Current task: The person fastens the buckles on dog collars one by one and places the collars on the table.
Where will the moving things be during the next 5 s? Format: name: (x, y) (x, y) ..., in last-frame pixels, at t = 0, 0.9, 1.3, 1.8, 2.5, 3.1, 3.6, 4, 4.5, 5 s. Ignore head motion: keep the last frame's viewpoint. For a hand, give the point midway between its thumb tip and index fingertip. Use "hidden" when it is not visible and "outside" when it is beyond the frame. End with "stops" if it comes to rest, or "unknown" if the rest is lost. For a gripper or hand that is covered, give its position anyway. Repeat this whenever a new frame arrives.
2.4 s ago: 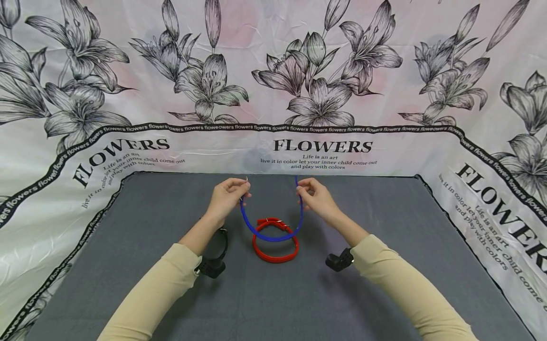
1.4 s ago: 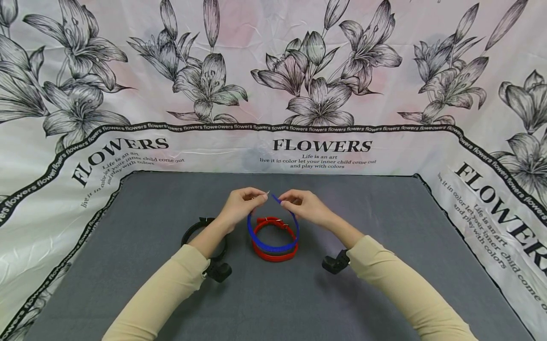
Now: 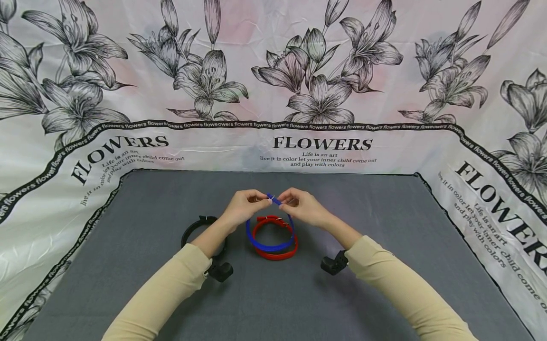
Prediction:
left hand: (275, 200) (273, 194) (274, 196) (269, 190) (272, 192) (274, 196) stops
right hand: (283, 204) (281, 199) (278, 199) (279, 200) (278, 196) (280, 195) (281, 192) (282, 198) (281, 203) (279, 203)

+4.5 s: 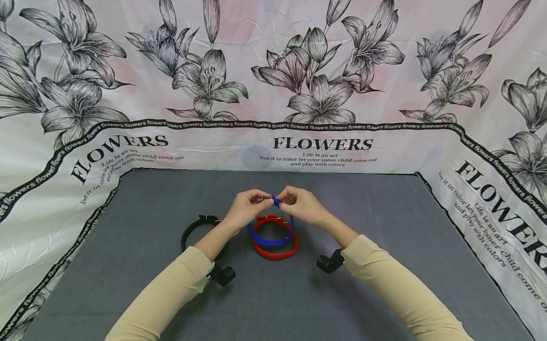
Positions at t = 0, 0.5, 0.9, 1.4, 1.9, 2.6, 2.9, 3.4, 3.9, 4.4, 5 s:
left hand: (277, 199) (275, 200) (275, 197) (266, 189) (270, 191) (268, 190) (263, 187) (258, 183) (263, 188) (264, 188) (278, 201)

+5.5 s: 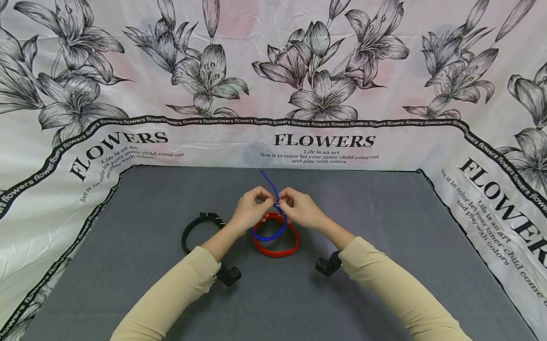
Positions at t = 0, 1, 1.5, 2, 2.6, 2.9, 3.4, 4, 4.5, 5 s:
right hand: (283, 202) (283, 202) (283, 204) (283, 205) (286, 200) (286, 197) (285, 197) (285, 202) (285, 193) (284, 188)

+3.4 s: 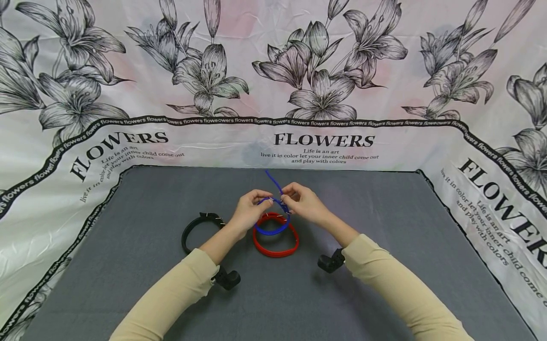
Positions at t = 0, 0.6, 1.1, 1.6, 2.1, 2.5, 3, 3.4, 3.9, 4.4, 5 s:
blue dog collar: (272, 233) (272, 234) (273, 237) (274, 239) (274, 241) (269, 240) (268, 241) (268, 243) (268, 244) (268, 242) (273, 244)
right hand: (285, 196) (285, 201) (285, 192) (284, 187) (285, 188) (288, 194) (290, 203) (290, 206) (288, 207) (288, 199) (286, 204)

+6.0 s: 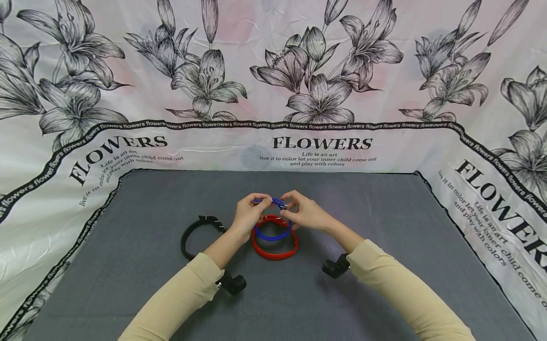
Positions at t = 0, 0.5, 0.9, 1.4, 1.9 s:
blue dog collar: (273, 238) (284, 238) (292, 235) (315, 238) (330, 251)
left hand: (275, 197) (281, 205) (287, 203) (306, 211) (320, 224)
right hand: (285, 206) (294, 206) (300, 205) (320, 210) (333, 219)

